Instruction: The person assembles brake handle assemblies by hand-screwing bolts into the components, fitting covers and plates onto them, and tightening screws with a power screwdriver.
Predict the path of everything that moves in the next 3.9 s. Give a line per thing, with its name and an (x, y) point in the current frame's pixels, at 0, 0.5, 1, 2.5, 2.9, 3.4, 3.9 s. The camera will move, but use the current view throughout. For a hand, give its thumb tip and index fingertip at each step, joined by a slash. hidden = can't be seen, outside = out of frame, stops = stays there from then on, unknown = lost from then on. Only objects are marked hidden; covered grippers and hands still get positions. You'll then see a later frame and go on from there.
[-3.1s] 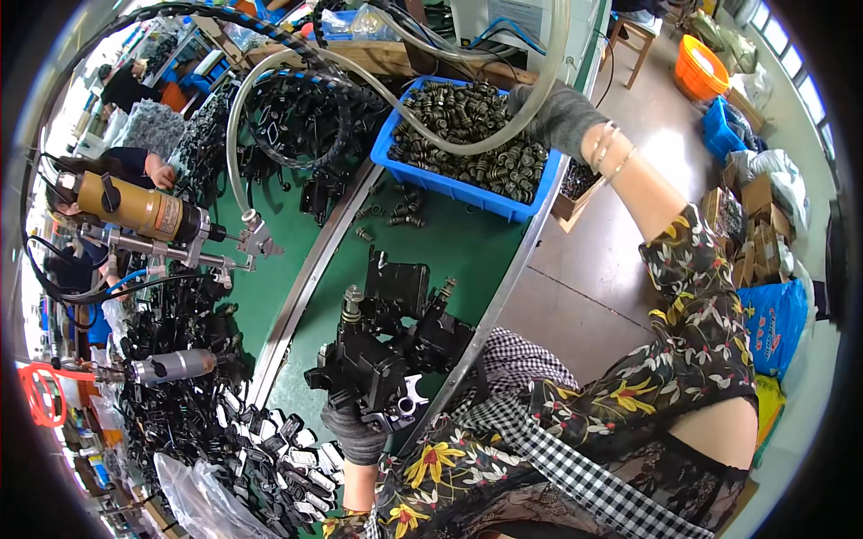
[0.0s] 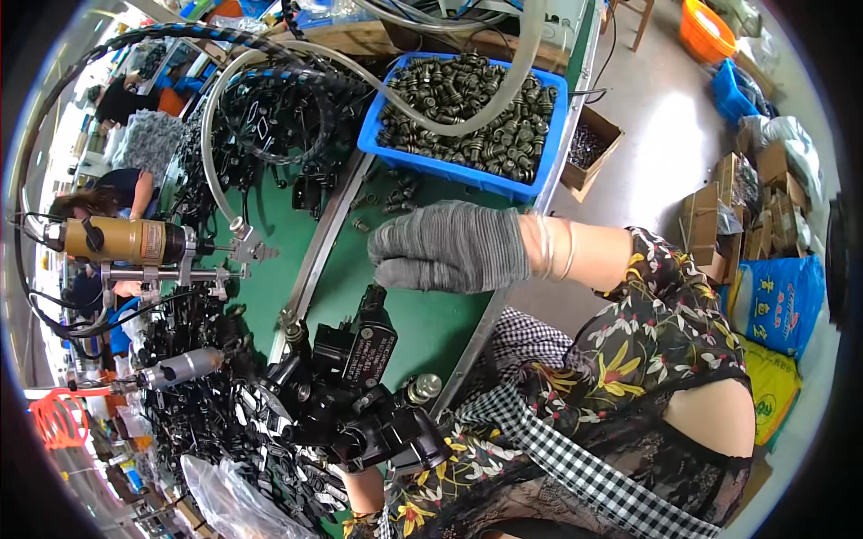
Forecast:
bunch of black brake handle assemblies: hidden hidden hidden (372, 322) (361, 329) (350, 330) (316, 388)
metal banjo bolt: hidden hidden hidden (327, 251) (309, 259) (309, 269) (270, 291)
metal banjo bolt: hidden hidden hidden (357, 348) (342, 362) (275, 354) (237, 348)
right hand: (375, 278)/(394, 271) (529, 159)/(510, 136) (533, 115)/(522, 105) (343, 343)/(355, 312) (336, 358)/(348, 328) (355, 393)/(352, 356) (374, 297)/(386, 289)

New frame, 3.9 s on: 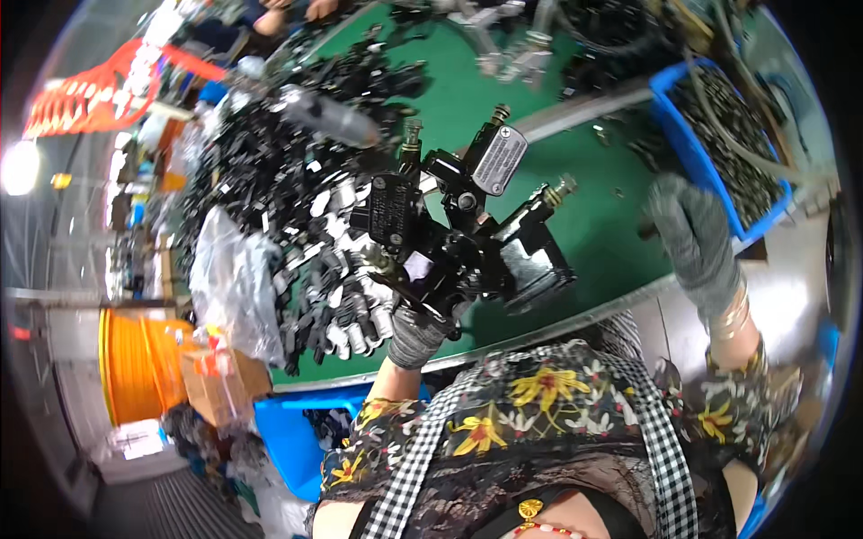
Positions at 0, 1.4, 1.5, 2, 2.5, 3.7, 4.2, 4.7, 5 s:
bunch of black brake handle assemblies: (458, 232) (268, 134) (263, 143) hidden hidden hidden hidden hidden hidden
black brake handle with lever: hidden hidden hidden hidden hidden (567, 155) (545, 133) (539, 156) (546, 146)
left hand: (468, 296)/(462, 272) (276, 143)/(244, 151) (264, 154)/(234, 158) (302, 141)/(283, 135) (486, 135)/(469, 110) (446, 30)/(438, 23) (431, 8)/(427, 13) (426, 12)/(408, 7) outside
right hand: (659, 218)/(659, 220) (583, 270)/(591, 257) (531, 240)/(533, 211) (465, 40)/(495, 5) (534, 24)/outside (570, 213)/(569, 170) (559, 217)/(553, 172) (562, 214)/(554, 187) (553, 219)/(543, 190)

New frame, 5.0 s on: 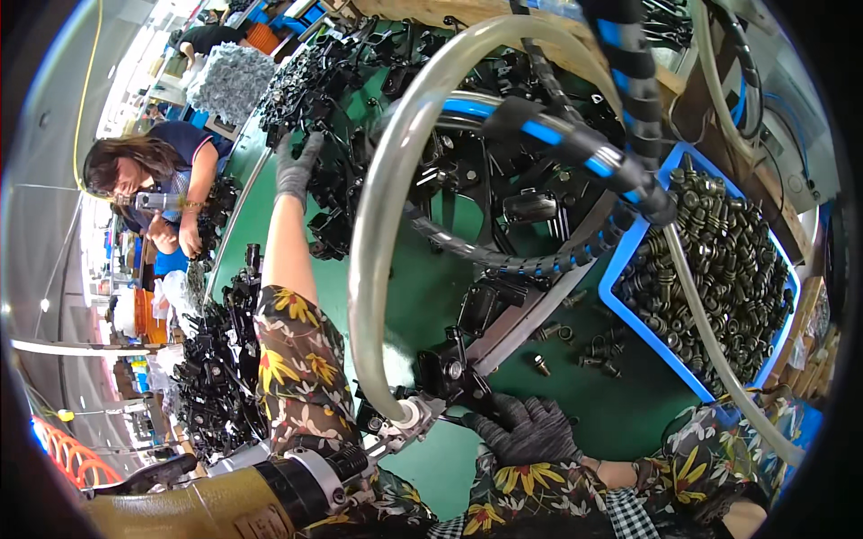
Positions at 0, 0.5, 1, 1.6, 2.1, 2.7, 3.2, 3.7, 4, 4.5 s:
black brake handle with lever: (452, 371) (462, 381) (459, 363) (520, 451) (544, 450) (543, 482) (543, 482) (537, 453) (519, 447) (536, 464)
black brake handle with lever: (387, 428) (387, 428) (387, 428) (387, 428) (387, 428) (438, 428) (475, 417) (465, 442) (483, 437) (494, 425)
black brake handle with lever: hidden hidden (258, 277) (464, 464) (469, 447) (411, 415) (414, 426) (410, 430) (451, 417) (444, 429)
left hand: (282, 154)/(262, 150) (364, 187)/(352, 171) (281, 262)/(270, 259) (464, 470)/(438, 455) (422, 449)/(423, 440) (437, 445)/(428, 439) (497, 437)/(472, 427) (480, 446)/(401, 441) (482, 437)/(421, 418) (373, 509)/(361, 510)
right hand: (485, 449)/(466, 427) (500, 439)/(477, 409) (491, 405)/(484, 386) (527, 470)/(533, 445) (567, 438)/(547, 412) (467, 433)/(444, 383) (494, 416)/(490, 387) (554, 453)/(537, 415) (538, 445)/(523, 412) (407, 490)/(386, 479)

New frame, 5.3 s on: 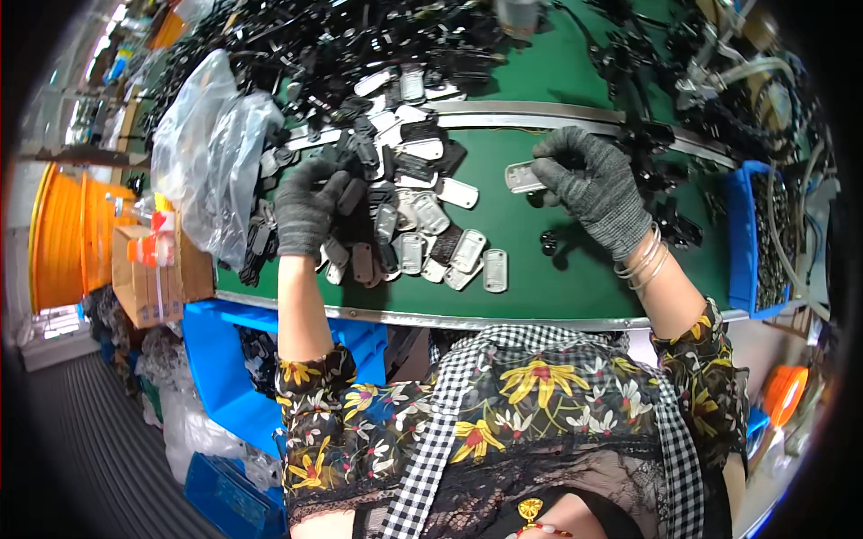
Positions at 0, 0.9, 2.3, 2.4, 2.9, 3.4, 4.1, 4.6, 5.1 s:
black reservoir cover plate: (526, 177) (618, 185) (646, 131) (641, 131) (655, 136) stops
black rubber gasket: (349, 195) (608, 192) hidden hidden hidden hidden hidden hidden hidden
black reservoir cover plate: hidden hidden hidden hidden hidden (458, 171) (585, 152) (648, 183) (664, 194)
black rubber gasket: hidden hidden hidden hidden hidden (350, 157) (563, 156) (645, 189) hidden
left hand: (346, 174)/(336, 166) (600, 192)/(591, 184) (633, 131)/(630, 123) (631, 131)/(628, 124) (504, 192)/(498, 179) (353, 167)/(337, 150) (584, 169)/(581, 136) (636, 178)/(637, 164) (648, 194)/(648, 173)
right hand: (538, 166)/(537, 153) (632, 181)/(626, 166) (653, 130)/(656, 119) (652, 136)/(656, 122) (509, 168)/(513, 148) (471, 183)/(474, 163) (608, 146)/(592, 136) (670, 206)/(670, 181) (685, 200)/(685, 185)

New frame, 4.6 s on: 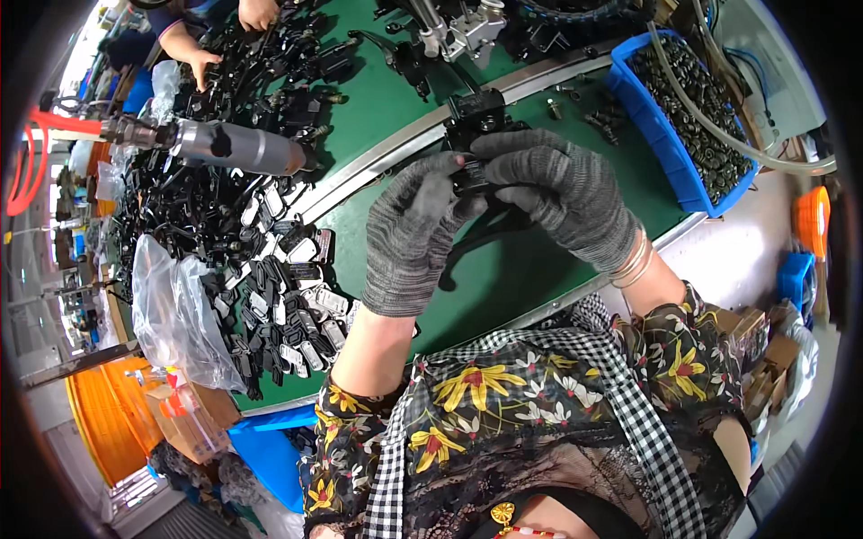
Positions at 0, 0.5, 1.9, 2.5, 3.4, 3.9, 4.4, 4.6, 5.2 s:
black brake handle with lever: (544, 195) (544, 195) (544, 195) (544, 195) hidden hidden (547, 189) (543, 197) (540, 212)
black reservoir cover plate: (471, 175) (509, 164) hidden hidden hidden (505, 142) stops
black reservoir cover plate: hidden hidden (312, 239) (321, 252) (476, 182) (525, 191) (561, 178) (559, 186) (549, 202)
black rubber gasket: hidden hidden (271, 318) (321, 258) (462, 199) (480, 207) hidden hidden hidden
left hand: (451, 182)/(455, 160) (488, 179)/(482, 155) (282, 310)/(273, 311) (304, 261)/(315, 240) (437, 191)/(441, 165) (499, 197)/(496, 170) (532, 218)/(515, 184) (534, 226)/(519, 184) (554, 222)/(526, 182)
right hand: (503, 184)/(491, 158) (533, 156)/(531, 136) (332, 261)/(318, 240) (343, 258)/(325, 250) (479, 192)/(488, 165) (561, 178)/(552, 161) (575, 169)/(580, 162) (573, 178)/(583, 172) outside

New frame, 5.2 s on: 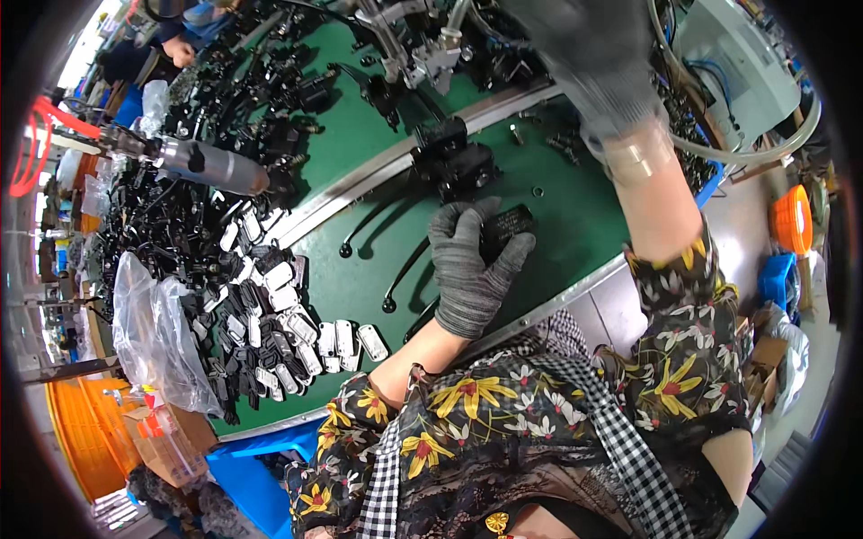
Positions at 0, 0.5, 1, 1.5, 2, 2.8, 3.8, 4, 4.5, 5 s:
black brake handle with lever: (499, 232) (488, 223) (486, 221) (481, 213) (479, 210) (477, 208) (529, 205) stops
black brake handle with lever: (462, 172) (462, 172) (462, 172) (462, 172) hidden hidden (461, 190) stops
black reservoir cover plate: (468, 162) (468, 162) (468, 162) (468, 162) hidden hidden (466, 183) stops
black reservoir cover plate: (508, 222) (495, 214) (494, 215) (489, 207) (487, 202) (484, 200) (535, 187) stops
yellow power screwdriver: (418, 34) (450, 86) (497, 114) (490, 104) (469, 124) (459, 127) (449, 62) (450, 62) (460, 78) (444, 83)
left hand: (514, 241)/(484, 205) (508, 232)/(482, 200) (494, 230)/(479, 207) (492, 225)/(473, 203) (489, 230)/(470, 202) (486, 227)/(467, 203) (468, 192)/(453, 170) (465, 197)/(449, 174) (468, 197)/(451, 174) (472, 202)/(451, 175)
right hand: outside outside (459, 40)/outside (464, 49)/outside (431, 73)/(413, 21) (429, 85)/(397, 49) outside outside (418, 16)/outside (404, 27)/outside

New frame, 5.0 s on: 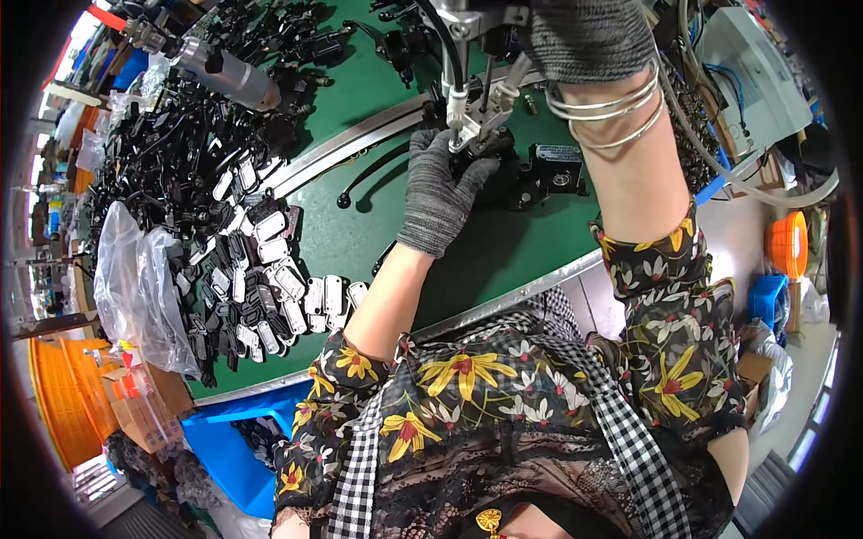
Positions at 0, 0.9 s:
yellow power screwdriver: (496, 24) (498, 7)

